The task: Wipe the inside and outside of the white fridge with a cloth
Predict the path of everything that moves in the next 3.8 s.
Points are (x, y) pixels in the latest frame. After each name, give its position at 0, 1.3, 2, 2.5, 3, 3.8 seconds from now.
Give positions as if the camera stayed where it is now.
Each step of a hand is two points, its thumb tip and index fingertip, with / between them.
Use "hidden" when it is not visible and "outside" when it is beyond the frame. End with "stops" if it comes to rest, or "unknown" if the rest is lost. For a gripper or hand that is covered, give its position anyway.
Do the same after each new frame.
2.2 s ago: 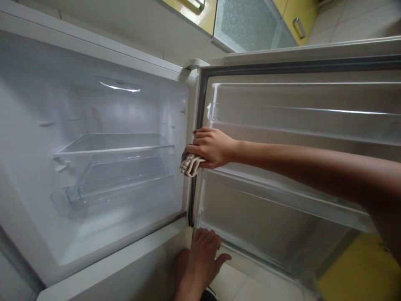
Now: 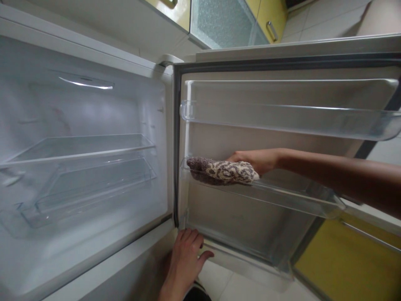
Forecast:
brown and cream patterned cloth: hidden (302, 190) (250, 100) (255, 101) (280, 108) (328, 122)

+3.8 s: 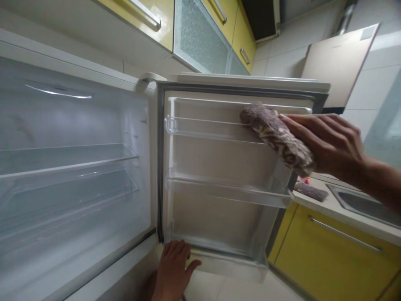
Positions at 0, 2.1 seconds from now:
brown and cream patterned cloth: (278, 137) (229, 86)
right hand: (283, 146)/(277, 122) (220, 93)/(212, 75)

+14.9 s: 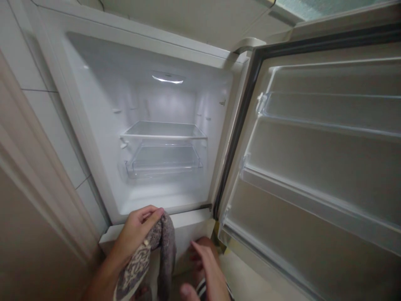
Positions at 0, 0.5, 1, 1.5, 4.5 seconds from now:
brown and cream patterned cloth: (150, 255) (168, 248) (171, 254) (173, 271) hidden
left hand: (165, 209)/(164, 216) (143, 237)/(141, 226) (153, 235)/(146, 220) (155, 243)/(155, 223) (139, 215)/(146, 198)
right hand: (175, 280)/(185, 239) (173, 230)/(167, 224) (189, 226)/(182, 226) (197, 221)/(190, 221) unknown

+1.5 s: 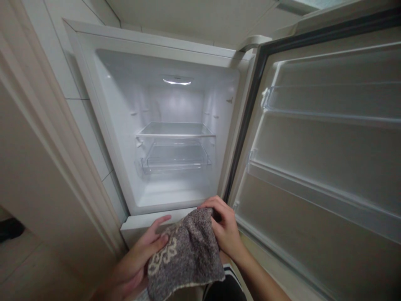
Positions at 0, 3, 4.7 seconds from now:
brown and cream patterned cloth: (185, 255) hidden (163, 183)
left hand: (168, 230)/(167, 214) (153, 208)/(159, 193) (150, 213)/(159, 198)

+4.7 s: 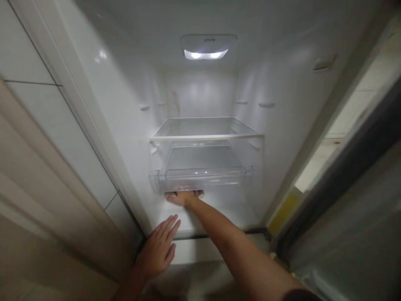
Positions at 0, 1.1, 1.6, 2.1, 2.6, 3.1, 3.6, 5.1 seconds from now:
brown and cream patterned cloth: (184, 196) hidden hidden hidden (219, 193) (200, 196) (180, 200) (181, 198)

